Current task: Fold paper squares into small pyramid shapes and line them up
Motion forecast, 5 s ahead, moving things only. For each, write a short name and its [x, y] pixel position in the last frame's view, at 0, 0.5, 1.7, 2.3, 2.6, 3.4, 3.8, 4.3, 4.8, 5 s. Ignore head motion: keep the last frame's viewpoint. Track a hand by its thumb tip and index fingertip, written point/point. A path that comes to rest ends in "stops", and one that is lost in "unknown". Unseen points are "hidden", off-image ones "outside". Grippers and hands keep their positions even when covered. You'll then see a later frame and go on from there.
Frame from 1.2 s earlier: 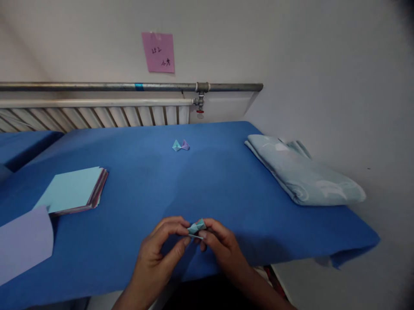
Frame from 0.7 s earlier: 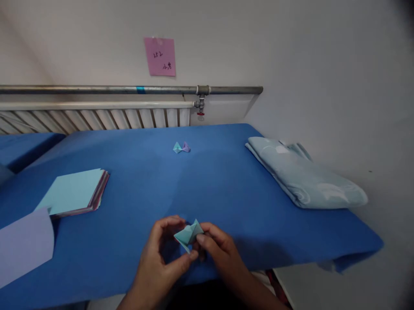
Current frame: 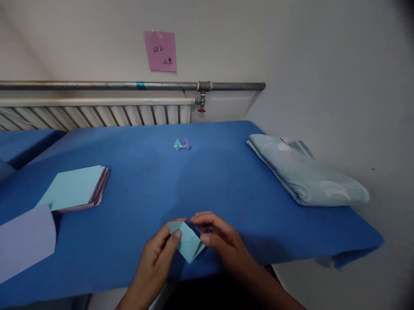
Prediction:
light blue folded origami paper: [188, 241] [184, 244] [184, 250] [185, 248] [184, 245] [182, 236] [180, 227] [190, 223] [189, 234] [192, 237]
left hand: [182, 229]/[186, 221] [182, 226]/[189, 226] [186, 231]/[185, 247] [183, 229]/[182, 246] [182, 228]/[180, 245] [179, 220]/[177, 236] [176, 213]/[180, 221] [189, 228]/[190, 214] [196, 237]/[206, 226] [199, 241]/[209, 243]
right hand: [202, 235]/[193, 224] [195, 244]/[188, 236] [193, 249]/[191, 239] [197, 239]/[193, 240] [198, 238]/[193, 239] [205, 235]/[202, 231] [195, 241]/[194, 228] [199, 232]/[196, 223] [199, 234]/[198, 218] [195, 241]/[193, 230]

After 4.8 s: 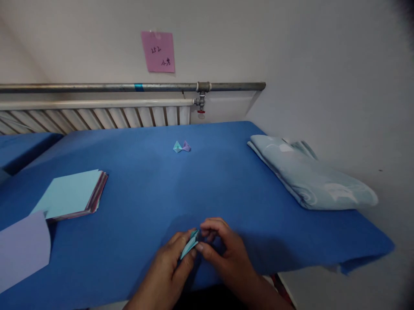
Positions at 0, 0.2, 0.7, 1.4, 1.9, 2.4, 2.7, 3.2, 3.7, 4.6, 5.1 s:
light blue folded origami paper: [190, 244] [193, 247] [196, 238] [194, 250] [187, 240] [194, 232] [196, 243] stops
left hand: [197, 247]/[208, 234] [201, 251]/[212, 253] [190, 240]/[193, 242] [190, 240]/[192, 245] [180, 228]/[177, 231] [181, 236]/[184, 235] [181, 250]/[191, 246] [174, 255]/[189, 244] [187, 254]/[197, 247] [182, 262]/[194, 250] [192, 254]/[195, 247]
right hand: [201, 242]/[199, 226] [196, 251]/[194, 239] [198, 244]/[196, 240] [193, 250]/[191, 253] [192, 253]/[199, 254] [208, 233]/[200, 234] [213, 236]/[205, 237] [212, 263]/[199, 252] [214, 261]/[201, 251] [215, 258]/[204, 248] [207, 252]/[200, 242]

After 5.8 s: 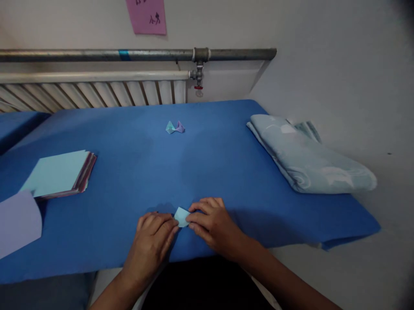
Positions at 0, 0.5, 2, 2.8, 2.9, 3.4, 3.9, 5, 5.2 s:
left hand: [174, 228]/[180, 222] [174, 230]/[180, 223] [175, 221]/[183, 201] [174, 213]/[174, 216] [171, 210]/[176, 213] [171, 220]/[179, 219] [177, 232]/[183, 223] [175, 223]/[179, 221] [174, 221]/[177, 222]
right hand: [190, 224]/[186, 222] [193, 223]/[185, 220] [192, 218]/[183, 204] [188, 217]/[192, 225] [187, 218]/[192, 226] [196, 215]/[187, 217] [192, 232]/[184, 224] [195, 221]/[190, 225] [195, 218]/[193, 223]

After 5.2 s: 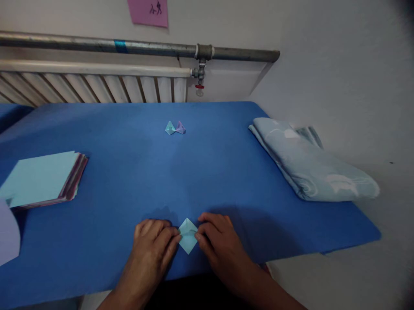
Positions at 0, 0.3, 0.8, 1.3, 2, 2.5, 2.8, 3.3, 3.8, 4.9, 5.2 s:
light blue folded origami paper: [188, 235] [188, 235] [188, 235] [188, 236] [190, 238] [183, 234] [191, 230] [190, 242] [194, 258] [187, 240] [187, 240]
left hand: [178, 234]/[180, 234] [178, 230]/[176, 236] [178, 228]/[178, 235] [177, 228]/[173, 236] [179, 225]/[193, 225] [173, 240]/[171, 232] [193, 241]/[175, 238] [187, 248]/[192, 237] [179, 253]/[192, 253] [174, 247]/[186, 241] [171, 249]/[184, 244]
right hand: [200, 231]/[197, 235] [200, 228]/[199, 234] [199, 226]/[200, 233] [198, 227]/[201, 232] [201, 230]/[204, 227] [212, 235]/[212, 229] [193, 243]/[193, 237] [198, 246]/[198, 253] [211, 255]/[201, 257] [196, 250]/[186, 246] [202, 246]/[197, 249]

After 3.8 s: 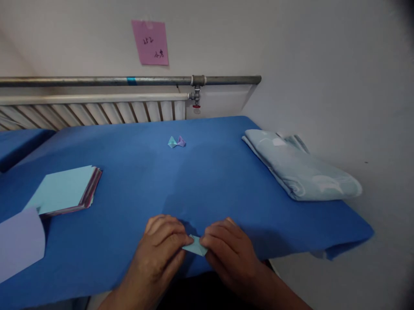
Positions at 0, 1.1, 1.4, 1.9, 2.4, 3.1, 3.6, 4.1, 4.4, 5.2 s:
light blue folded origami paper: [195, 246] [190, 239] [191, 240] [191, 235] stops
left hand: [183, 243]/[194, 243] [179, 245]/[190, 240] [176, 247]/[188, 243] [180, 239]/[181, 239] [181, 238]/[182, 239] [180, 233]/[181, 238] [178, 234]/[181, 232] [178, 257]/[194, 239] [173, 259]/[189, 239] [166, 257]/[183, 237]
right hand: [210, 243]/[201, 245] [199, 248]/[189, 245] [204, 244]/[199, 248] [204, 236]/[200, 240] [204, 235]/[203, 240] [204, 233]/[202, 240] [201, 234]/[204, 238] [200, 234]/[203, 237] [202, 233]/[204, 237] [205, 236]/[197, 238]

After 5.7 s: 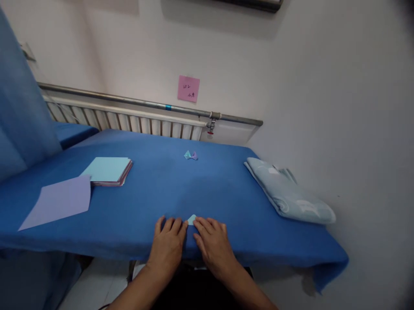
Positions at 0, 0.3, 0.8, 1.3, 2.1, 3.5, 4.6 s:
light blue folded origami paper: [191, 220] [191, 221] [188, 239] [185, 236] [184, 239] [189, 225] [193, 227]
left hand: [175, 231]/[187, 222] [175, 233]/[188, 223] [165, 245]/[171, 240] [184, 236]/[186, 227] [186, 242]/[188, 233] [189, 225]/[194, 224] [191, 226]/[195, 226]
right hand: [197, 232]/[192, 222] [198, 232]/[189, 224] [200, 244]/[191, 240] [192, 242]/[186, 238] [188, 247]/[186, 245] [195, 232]/[187, 226] [198, 226]/[193, 224]

